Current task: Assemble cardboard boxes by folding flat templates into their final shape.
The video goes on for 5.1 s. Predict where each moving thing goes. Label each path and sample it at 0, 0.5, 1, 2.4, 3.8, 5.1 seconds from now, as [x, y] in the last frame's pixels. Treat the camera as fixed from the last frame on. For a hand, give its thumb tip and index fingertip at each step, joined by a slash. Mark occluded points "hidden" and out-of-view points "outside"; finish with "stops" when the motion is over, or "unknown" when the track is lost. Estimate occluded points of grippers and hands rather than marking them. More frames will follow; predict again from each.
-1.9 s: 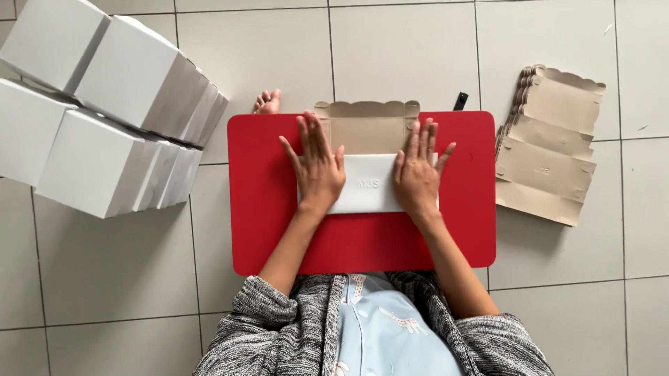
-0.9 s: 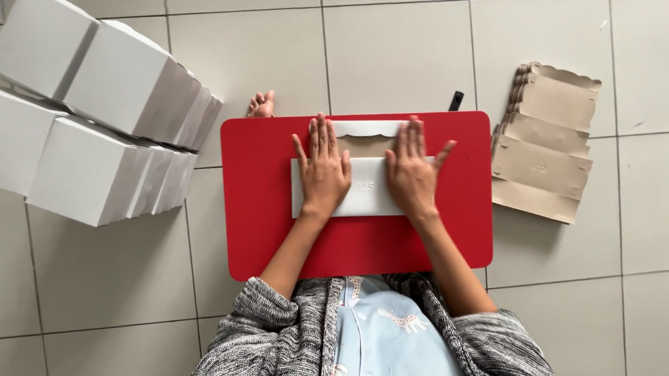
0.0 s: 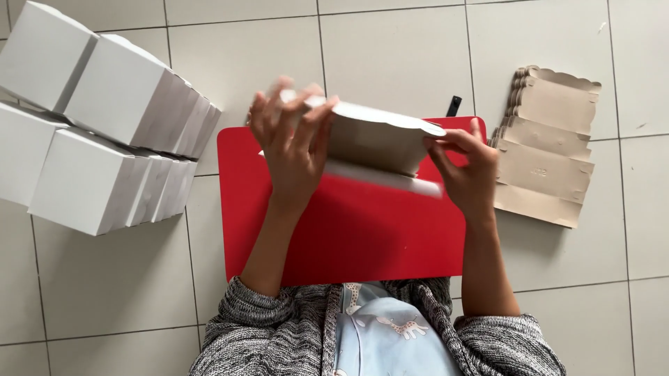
white and brown cardboard box template: [366, 146] [334, 140] [338, 137] [354, 146] [346, 164] [334, 149]
left hand: [335, 117]/[333, 101] [408, 188]/[398, 162] [391, 185]/[386, 185] [360, 199]/[366, 204] [355, 232]/[355, 191] [333, 224]/[352, 205]
right hand: [427, 144]/[431, 137] [429, 171]/[429, 179] [418, 183]/[422, 196] [447, 161]/[464, 125] [376, 186]/[376, 192] [372, 218]/[374, 208]

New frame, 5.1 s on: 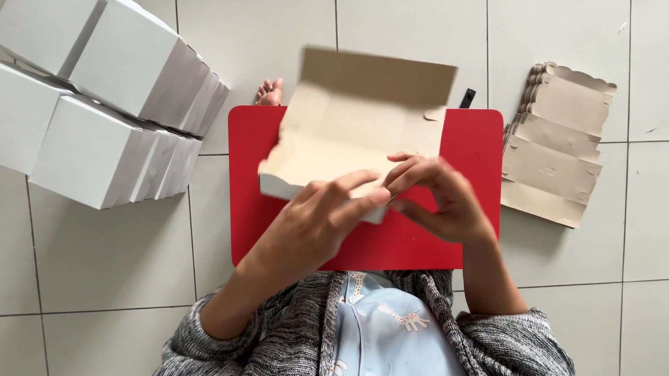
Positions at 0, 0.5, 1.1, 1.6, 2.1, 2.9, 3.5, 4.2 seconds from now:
white and brown cardboard box template: [359, 131] [362, 120] [357, 117] [330, 152] [342, 140] [351, 143] [325, 158] [336, 148]
left hand: [353, 208]/[378, 188] [378, 189]/[379, 156] [372, 170]/[385, 145] [386, 210]/[374, 177] [372, 181]/[370, 180] [393, 193]/[390, 187] [383, 215]/[392, 167] [382, 192]/[376, 169]
right hand: [392, 204]/[395, 193] [428, 144]/[432, 133] [462, 93]/[464, 74] [384, 204]/[391, 188] [420, 186]/[425, 188] [406, 189]/[405, 195] [396, 182]/[392, 170] [400, 166]/[405, 155]

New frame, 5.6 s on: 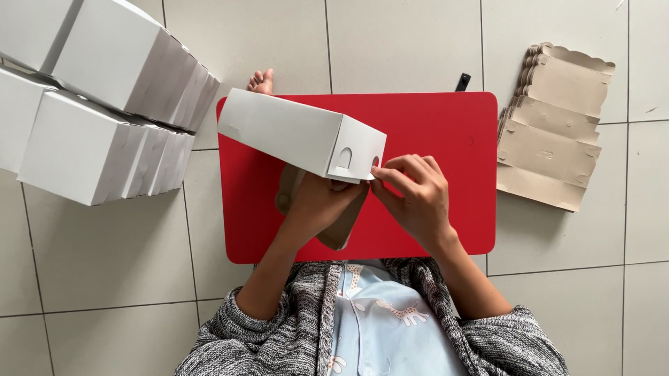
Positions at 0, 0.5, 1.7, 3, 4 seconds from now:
white and brown cardboard box template: [311, 151] [318, 151] [377, 150] [374, 150] [365, 152]
left hand: [367, 179]/[352, 150] [366, 199]/[359, 164] [420, 220]/[419, 194] [373, 144]/[381, 145] [372, 150]/[379, 143]
right hand: [374, 175]/[376, 174] [372, 186]/[384, 174] [426, 175]/[429, 116] [384, 182]/[395, 124] [387, 147]/[388, 149]

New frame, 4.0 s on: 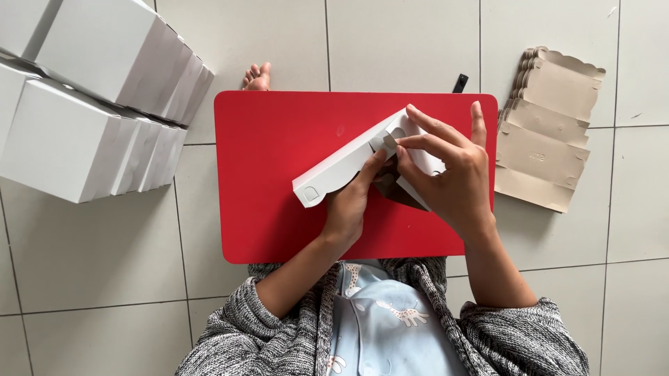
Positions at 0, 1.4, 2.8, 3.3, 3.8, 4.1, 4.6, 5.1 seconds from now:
white and brown cardboard box template: [374, 155] [378, 150] [387, 123] [361, 166] [355, 158] [360, 152] [331, 130] [257, 152]
left hand: [382, 152]/[386, 145] [392, 172]/[400, 166] [391, 225]/[393, 183] [299, 155]/[308, 111] [344, 155]/[333, 103] [352, 155]/[332, 100] [344, 184]/[344, 117] [249, 188]/[198, 172]
right hand: [398, 150]/[399, 152] [406, 174]/[427, 161] [423, 158]/[437, 132] [419, 129]/[419, 118] [368, 226]/[361, 162] [371, 205]/[360, 155] [368, 162]/[387, 114] [303, 138]/[299, 114]

